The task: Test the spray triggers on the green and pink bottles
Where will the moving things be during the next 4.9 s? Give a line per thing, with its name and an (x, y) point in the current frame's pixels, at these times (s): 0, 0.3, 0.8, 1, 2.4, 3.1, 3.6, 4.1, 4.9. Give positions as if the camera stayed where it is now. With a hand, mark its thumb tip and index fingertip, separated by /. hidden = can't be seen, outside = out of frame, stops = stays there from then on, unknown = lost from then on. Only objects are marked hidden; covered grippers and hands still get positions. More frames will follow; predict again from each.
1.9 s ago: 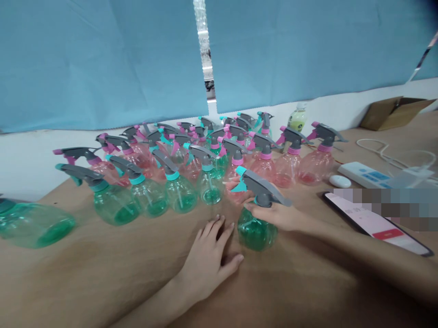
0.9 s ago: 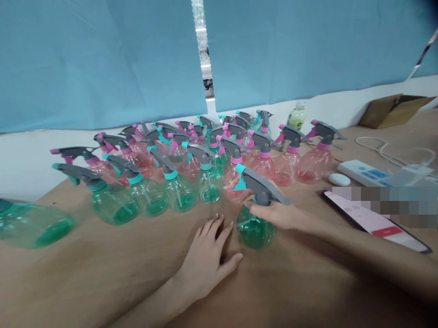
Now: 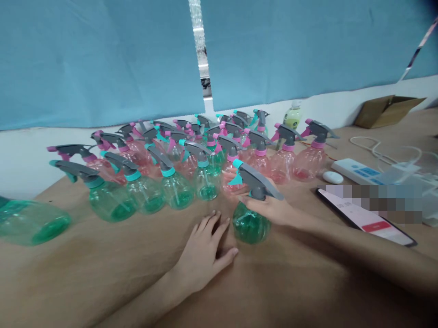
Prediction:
right hand: (244, 200)/(231, 179) (242, 199)/(229, 176) (235, 203)/(228, 173) (236, 203)/(229, 178) (241, 203)/(233, 190) (242, 204)/(234, 193) (243, 203)/(235, 195) (237, 201)/(228, 177) (237, 202)/(234, 198)

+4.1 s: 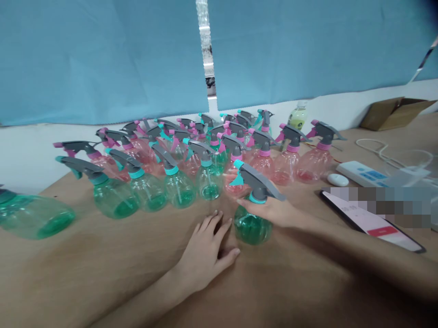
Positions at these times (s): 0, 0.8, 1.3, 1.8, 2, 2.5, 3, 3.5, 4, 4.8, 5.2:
green spray bottle: (255, 211) (255, 211) (255, 211) (255, 211) (255, 211) (254, 209) (234, 219) (136, 249) (51, 238) (75, 208) (71, 201)
green spray bottle: (109, 189) (109, 189) (109, 189) (109, 189) (109, 189) (109, 189) (109, 189) (109, 189) (112, 201) (124, 201) (127, 229)
left hand: (237, 251)/(233, 222) (236, 250)/(233, 222) (237, 251)/(234, 222) (237, 252)/(233, 223) (237, 252)/(234, 223) (234, 249)/(232, 221) (235, 252)/(222, 211) (148, 275)/(130, 241) (58, 255)/(33, 240) (78, 221)/(50, 210) (93, 279)/(81, 249)
right hand: (241, 201)/(232, 176) (240, 202)/(237, 198) (241, 202)/(236, 196) (241, 202)/(238, 202) (242, 202)/(235, 192) (241, 202)/(234, 192) (214, 214)/(211, 181) (88, 263)/(105, 226) (47, 203)/(61, 182) (65, 200)/(93, 181) (59, 238)/(104, 222)

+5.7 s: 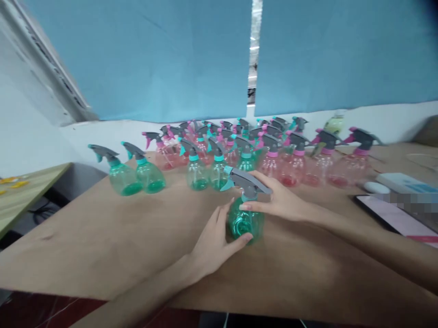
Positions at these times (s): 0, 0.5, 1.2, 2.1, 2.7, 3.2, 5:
green spray bottle: (246, 211) (295, 210) (292, 200) (292, 200) (292, 199) (292, 199) hidden
left hand: (249, 236)/(239, 200) (300, 233)/(291, 194) (257, 221)/(257, 199) stops
right hand: (244, 208)/(239, 184) (295, 191)/(284, 170) (285, 179)/(278, 166) (291, 181)/(280, 169) (286, 178)/(279, 166) (284, 179)/(279, 164) unknown

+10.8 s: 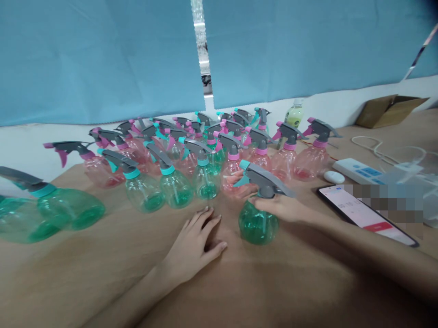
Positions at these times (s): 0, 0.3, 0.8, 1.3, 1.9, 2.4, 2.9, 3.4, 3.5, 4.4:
right hand: (254, 201)/(233, 177) (255, 200)/(236, 181) (252, 197)/(246, 189) (251, 199)/(235, 172) (244, 199)/(234, 169) (244, 200)/(236, 178) (245, 198)/(236, 172) (244, 198)/(235, 172) (244, 199)/(235, 173) (252, 198)/(246, 188)

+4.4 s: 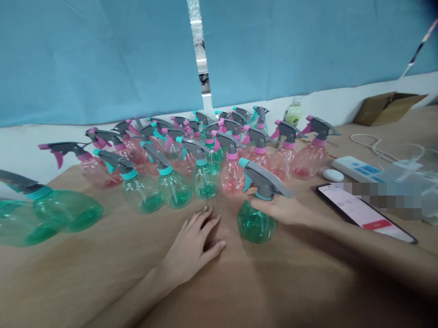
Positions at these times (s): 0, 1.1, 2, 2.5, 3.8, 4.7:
green spray bottle: (259, 209) (258, 208) (257, 207) (257, 207) (256, 209) (156, 254)
right hand: (251, 198)/(244, 188) (244, 197)/(235, 176) (243, 197)/(234, 173) (243, 198)/(235, 173) (244, 197)/(235, 176) (134, 248)/(121, 216)

